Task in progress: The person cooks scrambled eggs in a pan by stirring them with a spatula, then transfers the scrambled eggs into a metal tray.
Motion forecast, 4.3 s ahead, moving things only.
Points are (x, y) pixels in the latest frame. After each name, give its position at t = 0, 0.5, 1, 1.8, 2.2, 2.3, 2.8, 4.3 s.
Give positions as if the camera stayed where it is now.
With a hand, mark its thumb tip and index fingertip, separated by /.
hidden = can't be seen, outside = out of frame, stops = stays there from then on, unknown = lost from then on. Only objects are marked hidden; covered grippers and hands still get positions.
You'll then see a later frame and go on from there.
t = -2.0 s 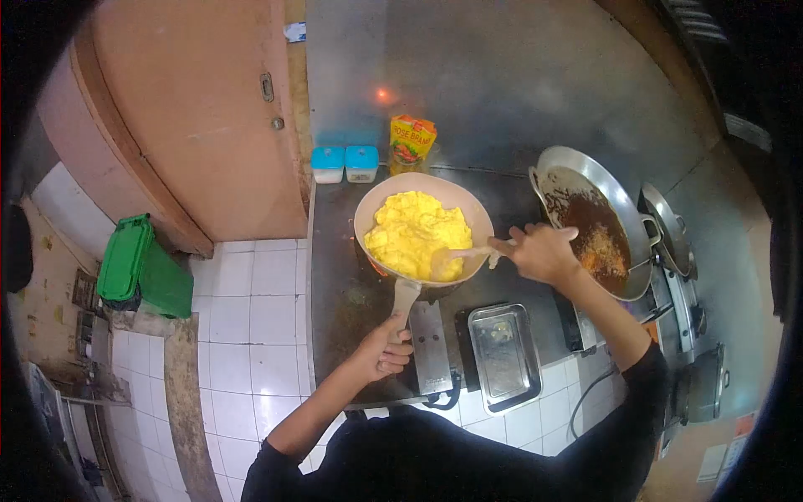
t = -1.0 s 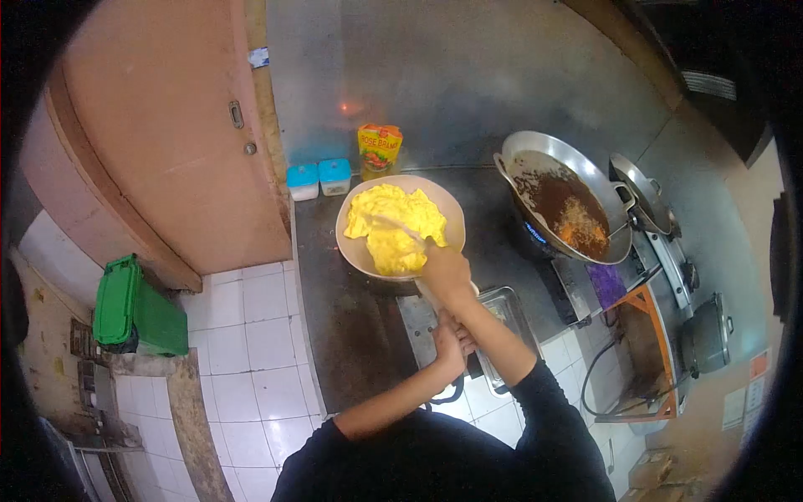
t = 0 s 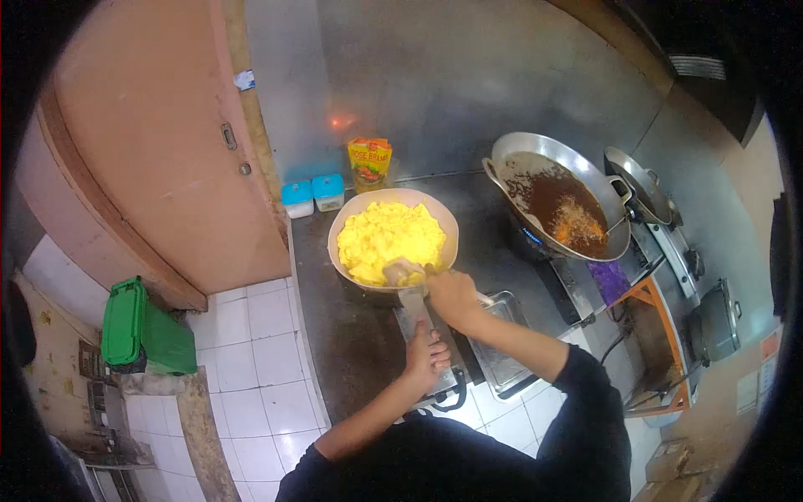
pink-handled spatula: (427, 279) (431, 224) (453, 246) (420, 243) (461, 252) (460, 270) (432, 225) (422, 236)
left hand: (419, 318)/(433, 337) (420, 318)/(433, 338) (424, 318)/(439, 336) (427, 316)/(443, 334) (424, 317)/(438, 336) (420, 318)/(434, 337) (406, 321)/(415, 343) (407, 321)/(415, 342)
right hand: (438, 282)/(438, 276) (440, 239)/(440, 232) (470, 254)/(472, 253) (443, 257)/(433, 243) (489, 269)/(474, 251) (475, 277)/(468, 266) (453, 240)/(455, 235) (441, 242)/(433, 236)

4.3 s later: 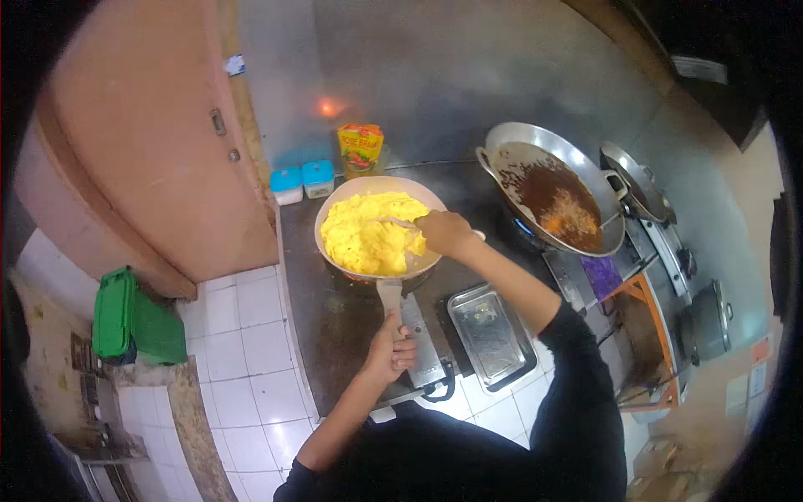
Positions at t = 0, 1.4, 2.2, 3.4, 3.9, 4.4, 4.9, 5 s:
pink-handled spatula: (412, 226) (457, 284) (457, 284) (457, 284) (457, 284) (457, 284) (449, 258) (439, 266)
left hand: (395, 313)/(403, 335) (472, 370)/(483, 370) (470, 390)/(478, 387) (439, 471)/(442, 470) (451, 457)/(449, 452) (401, 415)/(427, 424) (392, 318)/(406, 323) (396, 317)/(404, 325)
right hand: (431, 232)/(423, 226) (583, 311)/(570, 318) (580, 311)/(566, 321) (579, 327)/(575, 334) (547, 393)/(544, 396) (541, 314)/(535, 308) (477, 261)/(456, 251) (466, 269)/(447, 265)

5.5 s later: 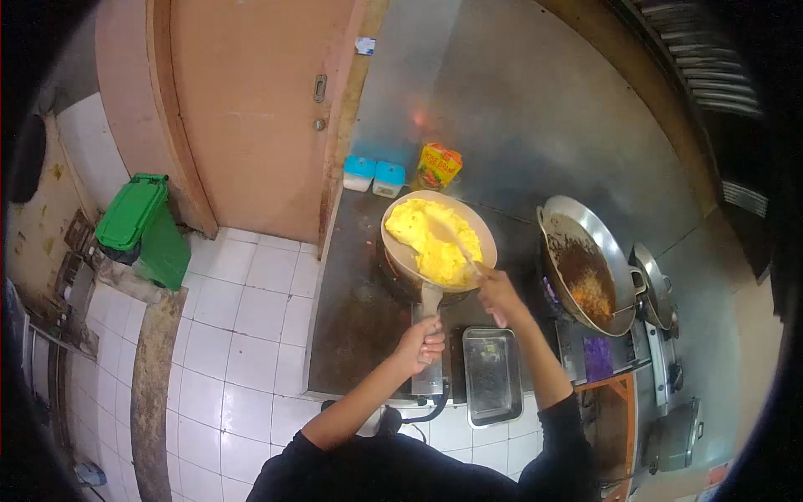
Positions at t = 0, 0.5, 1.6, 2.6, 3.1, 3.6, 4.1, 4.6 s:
pink-handled spatula: (468, 257) (471, 265) (462, 248) (466, 254) (454, 248) (457, 243) (441, 250) (438, 255)
right hand: (480, 278)/(473, 265) (490, 274)/(477, 260) (478, 262)/(472, 247) (482, 266)/(473, 264) (467, 256)/(459, 262) (471, 253)/(462, 257) (453, 255)/(445, 264) (449, 260)/(447, 270)

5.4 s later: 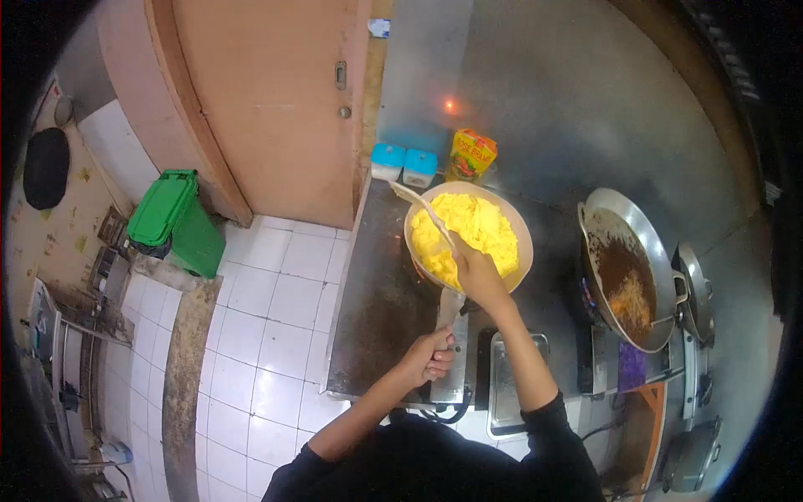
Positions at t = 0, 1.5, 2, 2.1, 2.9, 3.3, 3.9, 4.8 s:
pink-handled spatula: (442, 230) (505, 218) (520, 259) (522, 268) (499, 199) (495, 223) (499, 257) (495, 250)
yellow scrambled eggs: (465, 236) (450, 243) (453, 249) (455, 250) (456, 238) (466, 241) (462, 238) (464, 232)
left hand: (449, 328)/(448, 343) (462, 331)/(460, 345) (457, 329)/(455, 344) (457, 329)/(455, 344) (423, 308)/(416, 325) (407, 293)/(397, 310) (418, 303)/(409, 320) (432, 317)/(425, 333)
right hand: (459, 256)/(455, 236) (506, 217)/(509, 219) (558, 273)/(543, 254) (552, 282)/(536, 262) (515, 198)/(511, 195) (525, 222)/(505, 218) (513, 267)/(508, 258) (513, 267)/(508, 256)

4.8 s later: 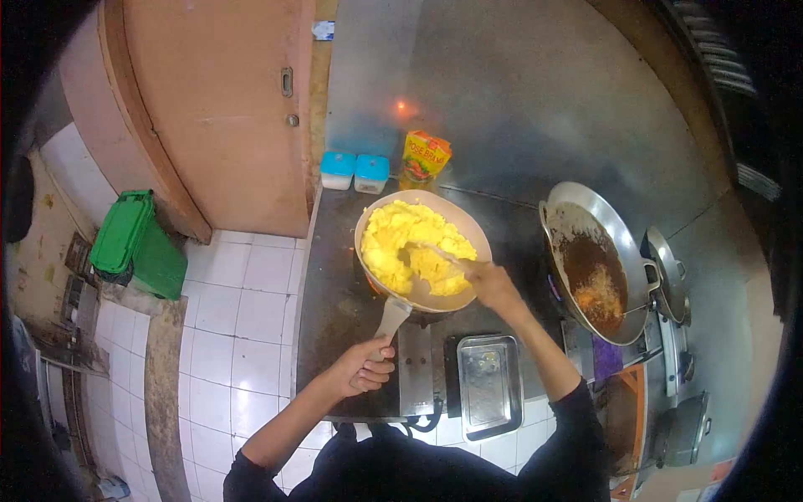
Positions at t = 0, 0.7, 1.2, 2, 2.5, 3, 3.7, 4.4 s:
pink-handled spatula: (452, 260) (471, 286) (495, 244) (456, 288) (472, 301) (495, 259) (484, 281) (489, 292)
yellow scrambled eggs: (415, 246) (417, 253) (413, 252) (410, 257) (412, 256) (417, 255) (424, 250) (432, 251)
left hand: (388, 338)/(382, 356) (416, 349)/(415, 367) (442, 349)/(447, 366) (445, 349)/(450, 366) (441, 348)/(446, 366) (428, 350)/(429, 369) stops
right hand: (471, 276)/(466, 265) (497, 300)/(488, 284) (502, 250)/(509, 245) (481, 323)/(474, 295) (504, 320)/(501, 304) (513, 274)/(502, 253) (513, 306)/(511, 296) (516, 318)/(510, 306)

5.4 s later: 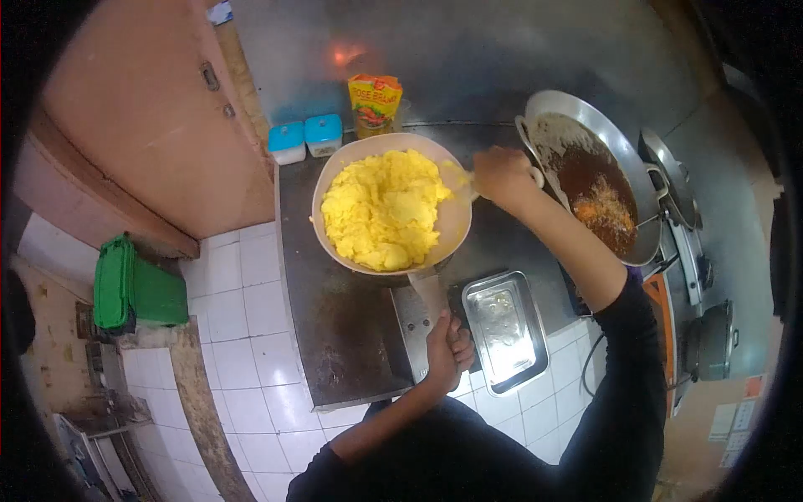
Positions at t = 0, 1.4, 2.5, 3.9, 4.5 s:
beige frying pan: (391, 205) (385, 218) (393, 222) (389, 212) (392, 215)
pink-handled spatula: (474, 177) (437, 172) (419, 228) (370, 177) (475, 192)
yellow scrambled eggs: (383, 210) (369, 225) (373, 228) (397, 219) (386, 219)
left hand: (444, 312)/(456, 330) (405, 331)/(410, 351) (383, 332)/(386, 353) (341, 318)/(335, 340) (344, 321)/(343, 343)
right hand: (487, 178)/(489, 170) (446, 174)/(440, 171) (433, 235)/(432, 219) (377, 197)/(378, 185) (510, 193)/(493, 185)

